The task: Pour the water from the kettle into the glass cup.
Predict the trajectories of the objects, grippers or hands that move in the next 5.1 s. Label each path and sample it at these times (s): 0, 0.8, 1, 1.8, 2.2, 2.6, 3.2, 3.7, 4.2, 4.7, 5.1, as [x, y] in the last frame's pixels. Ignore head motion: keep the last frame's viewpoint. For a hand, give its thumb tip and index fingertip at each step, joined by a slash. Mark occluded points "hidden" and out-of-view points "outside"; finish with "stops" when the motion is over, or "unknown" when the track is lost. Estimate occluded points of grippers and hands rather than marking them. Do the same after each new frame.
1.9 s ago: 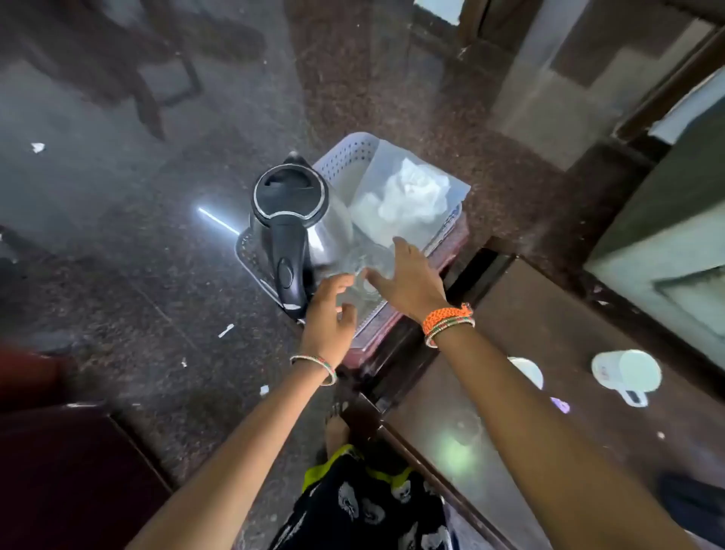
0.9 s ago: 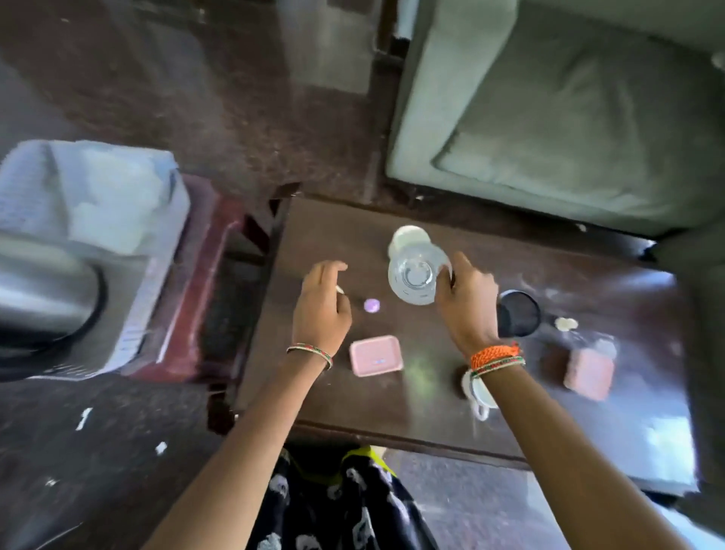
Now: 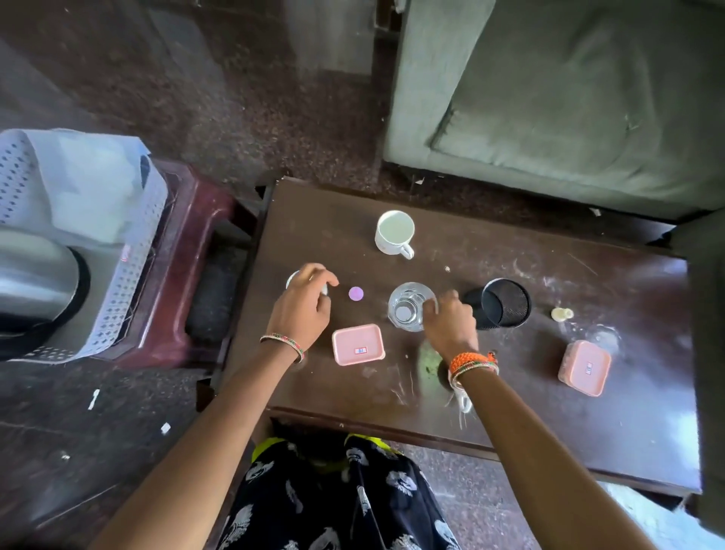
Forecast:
steel kettle with black handle: [34, 289] [34, 289] [34, 260] [65, 173] [304, 203] [487, 289] [511, 355] [511, 353] [519, 351] [524, 356] [526, 358]
left hand: [315, 297]/[333, 285] outside outside outside [146, 198]/[167, 162] [383, 304]/[380, 263] [380, 337]/[396, 291] [375, 348]/[399, 303] [371, 348]/[399, 312] [377, 347]/[400, 312] [376, 353]/[396, 311]
right hand: [433, 300]/[442, 307] outside outside outside [219, 68]/[270, 171] [557, 227]/[574, 290] [513, 301]/[553, 351] [477, 298]/[517, 336] [488, 295]/[529, 336] [499, 302]/[539, 345] [500, 307]/[544, 351]

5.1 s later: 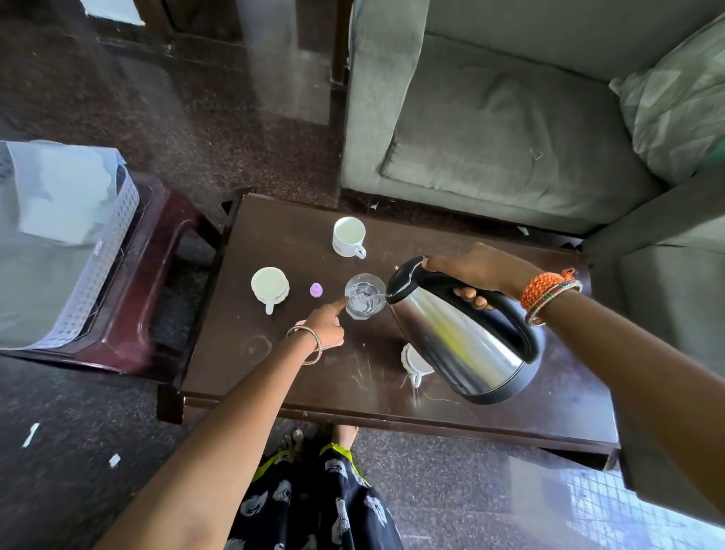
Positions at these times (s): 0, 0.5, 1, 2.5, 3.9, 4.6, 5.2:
steel kettle with black handle: [462, 332] [459, 332] [461, 333] [460, 328] [462, 331] [457, 332] [373, 244]
left hand: [333, 330]/[350, 296] [333, 325]/[350, 295] [332, 326]/[349, 296] [340, 333]/[348, 300] [332, 328]/[349, 300] [355, 299]/[369, 289] [304, 187]/[325, 196]
right hand: [424, 263]/[456, 291] [420, 261]/[448, 291] [418, 263]/[451, 292] [422, 259]/[454, 292] [412, 258]/[445, 291] [453, 254]/[478, 299] [408, 140]/[426, 196]

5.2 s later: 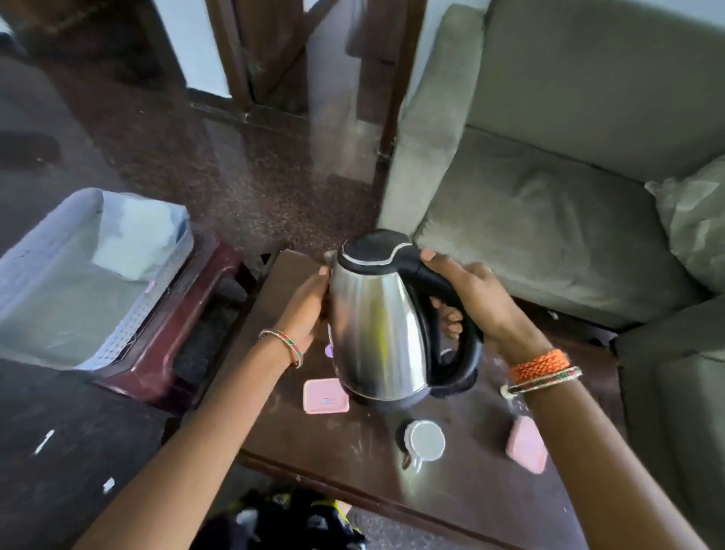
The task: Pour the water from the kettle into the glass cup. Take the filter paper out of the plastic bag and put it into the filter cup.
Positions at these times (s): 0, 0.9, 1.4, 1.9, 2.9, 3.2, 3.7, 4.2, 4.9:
steel kettle with black handle: [389, 320] [57, 274] [73, 294] [64, 306] stops
plastic bag with blue zipper: [138, 234] [138, 234] [138, 234] [129, 232] [239, 221] [346, 260] [380, 266] [379, 269] [371, 282]
white filter paper: [145, 227] [145, 227] [145, 227] [140, 223] [304, 247] [366, 257] [384, 268] [383, 280] [374, 307]
left hand: [332, 265]/[349, 275] outside outside outside [269, 230]/[266, 239] [348, 251]/[353, 266] [381, 273]/[379, 251] [363, 256]/[374, 257] [369, 264]/[383, 265]
right hand: [423, 250]/[435, 298] outside/[5, 268] outside/[9, 293] [133, 219]/[168, 200] [262, 283]/[253, 268] [367, 274]/[370, 269] [387, 280]/[390, 286] [379, 263]/[383, 263] [363, 277]/[369, 278]

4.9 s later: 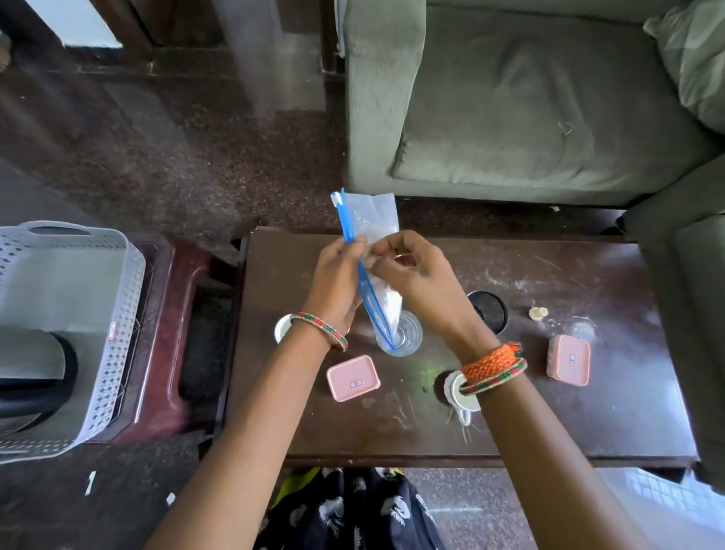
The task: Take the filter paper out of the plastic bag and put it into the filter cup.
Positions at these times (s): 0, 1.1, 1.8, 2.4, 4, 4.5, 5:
plastic bag with blue zipper: [374, 261] [369, 295] [361, 303] [358, 287] [352, 311] [349, 299] [330, 304]
white filter paper: [385, 289] [368, 301] [371, 320] hidden hidden hidden [358, 309]
left hand: [365, 239]/[384, 236] [352, 258]/[356, 260] [344, 274]/[343, 277] [358, 273]/[358, 279] [283, 280]/[297, 269] [274, 273]/[290, 262] [262, 286]/[271, 273]
right hand: [364, 263]/[371, 258] [403, 281]/[381, 274] [363, 284]/[352, 293] [356, 289]/[351, 279] unknown

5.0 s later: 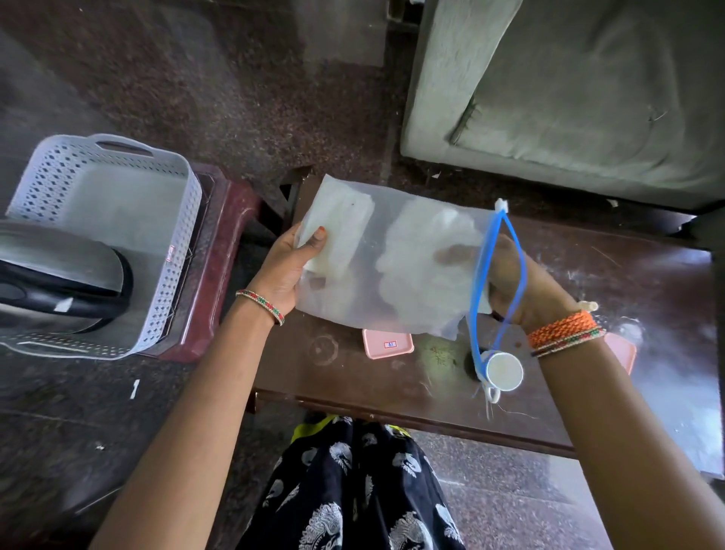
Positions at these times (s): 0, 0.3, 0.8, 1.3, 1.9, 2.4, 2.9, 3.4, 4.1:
plastic bag with blue zipper: [394, 259] [396, 266] [336, 229] [323, 232] [302, 319] [268, 372] [299, 338] [312, 354] [336, 364]
white filter paper: [428, 266] [451, 265] [448, 304] [426, 286] [361, 345] [349, 393] [344, 355] [365, 344] [401, 303]
left hand: [327, 230]/[337, 218] [339, 249]/[345, 238] [319, 216]/[333, 204] [300, 288]/[305, 263] [258, 323]/[260, 318] [227, 360]/[223, 338] [280, 318]/[265, 305] [293, 342]/[271, 320] [395, 315]/[394, 300]
right hand: [434, 259]/[425, 238] [465, 254]/[463, 251] [442, 287]/[434, 295] [405, 244]/[404, 255] [341, 326]/[352, 318] [322, 385]/[334, 378] [341, 339]/[348, 320] [367, 332]/[371, 324] [431, 273]/[422, 268]

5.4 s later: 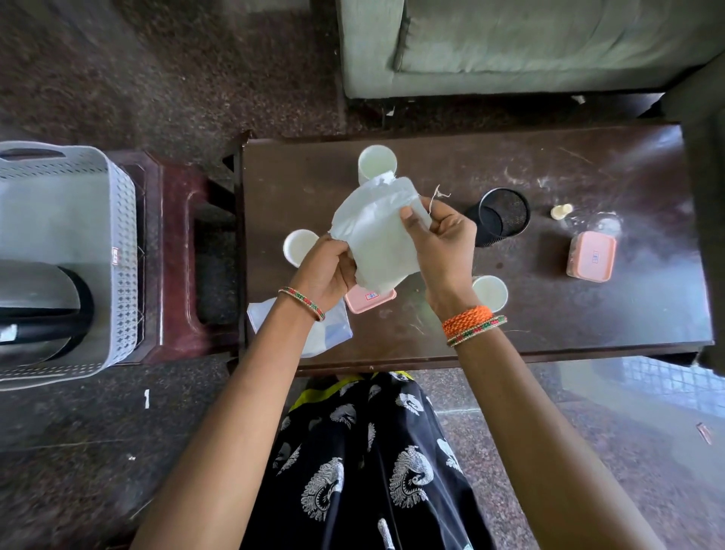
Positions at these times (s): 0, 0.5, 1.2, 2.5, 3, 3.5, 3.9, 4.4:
white filter paper: [379, 232] [388, 237] [372, 238] [540, 218] [512, 198] [514, 193] [509, 194] [504, 206]
left hand: [359, 237]/[373, 225] [385, 229]/[382, 214] [363, 229]/[363, 212] [431, 230]/[440, 220] [514, 200]/[513, 177] [501, 192]/[481, 208] [488, 207]/[477, 216] [493, 202]/[482, 197]
right hand: [405, 209]/[398, 204] [426, 196]/[422, 233] [484, 200]/[459, 208] [561, 212]/[558, 223] [532, 184]/[515, 177] [547, 201]/[543, 204] [540, 207]/[536, 206] [517, 205]/[522, 191]

